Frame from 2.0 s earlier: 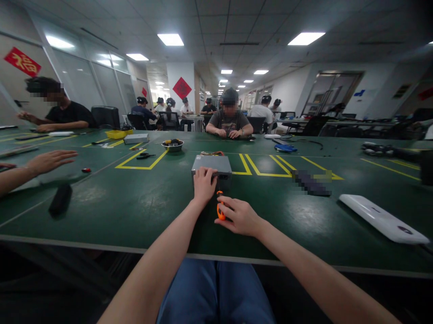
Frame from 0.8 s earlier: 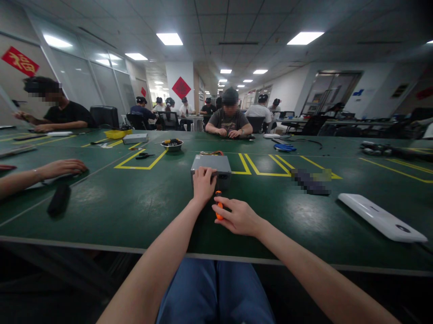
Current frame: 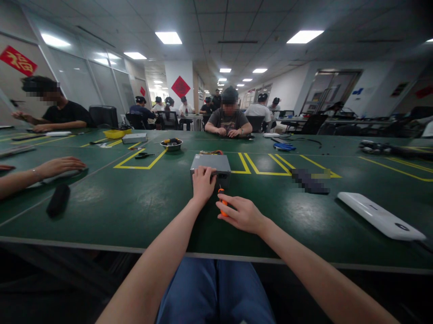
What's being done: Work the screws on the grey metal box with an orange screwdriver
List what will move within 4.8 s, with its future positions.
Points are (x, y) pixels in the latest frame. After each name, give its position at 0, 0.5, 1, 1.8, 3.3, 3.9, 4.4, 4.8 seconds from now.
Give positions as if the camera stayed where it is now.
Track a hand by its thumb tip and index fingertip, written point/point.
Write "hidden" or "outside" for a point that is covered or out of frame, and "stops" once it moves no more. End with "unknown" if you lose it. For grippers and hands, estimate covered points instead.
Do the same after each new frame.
orange and black screwdriver: (222, 196) (231, 195) stops
right hand: (215, 216)/(212, 207) (225, 212)/(221, 203) (226, 210)/(222, 201) (223, 215)/(220, 203) (223, 211)/(222, 202) (219, 215)/(221, 203) (221, 215)/(220, 200) (223, 213)/(222, 198)

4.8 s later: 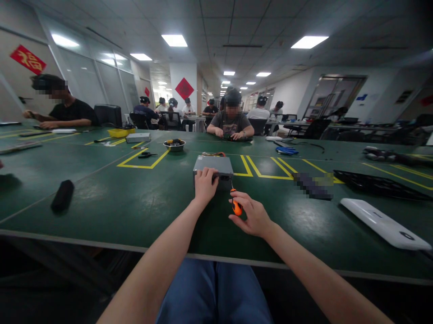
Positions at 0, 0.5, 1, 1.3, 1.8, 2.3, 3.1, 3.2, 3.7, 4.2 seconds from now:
orange and black screwdriver: (234, 195) (231, 198) (225, 197) stops
right hand: (225, 215)/(225, 200) (221, 216)/(222, 204) (217, 216)/(218, 203) (216, 217)/(217, 203) (215, 223)/(217, 205) (216, 220)/(217, 210) (218, 216)/(214, 207) (217, 217)/(217, 207) (216, 219)/(218, 206) (215, 221)/(217, 208)

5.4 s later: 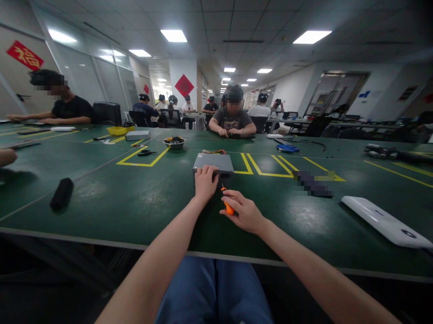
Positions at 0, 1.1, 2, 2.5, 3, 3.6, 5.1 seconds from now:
orange and black screwdriver: (225, 194) (237, 194) (243, 188) (238, 191) (237, 193) stops
right hand: (218, 211)/(216, 200) (237, 202)/(231, 197) (239, 198)/(232, 194) (230, 205)/(226, 197) (228, 207)/(230, 197) (229, 209)/(228, 195) (228, 209)/(224, 197)

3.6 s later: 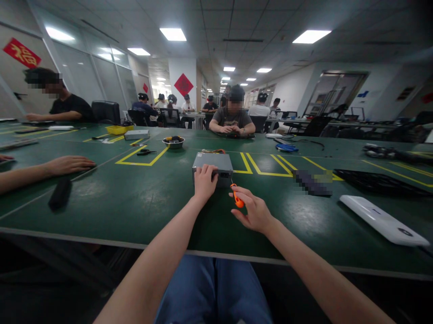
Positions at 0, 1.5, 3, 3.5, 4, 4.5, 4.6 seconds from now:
right hand: (228, 208)/(227, 194) (227, 208)/(223, 196) (229, 199)/(234, 195) (220, 205)/(222, 200) (220, 202)/(221, 197) (225, 197)/(223, 192) (225, 198)/(223, 193)

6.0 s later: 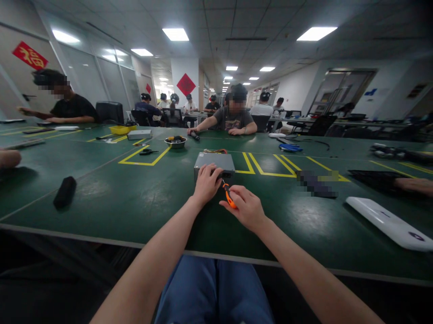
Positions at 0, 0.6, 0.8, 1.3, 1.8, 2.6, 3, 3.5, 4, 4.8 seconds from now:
right hand: (218, 202)/(221, 196) (220, 209)/(213, 203) (218, 209)/(216, 207) (218, 208)/(215, 202) (214, 211)/(212, 204) (213, 211)/(209, 202) (213, 209)/(211, 200) (216, 206)/(208, 197) (215, 206)/(210, 195) (214, 207)/(211, 198)

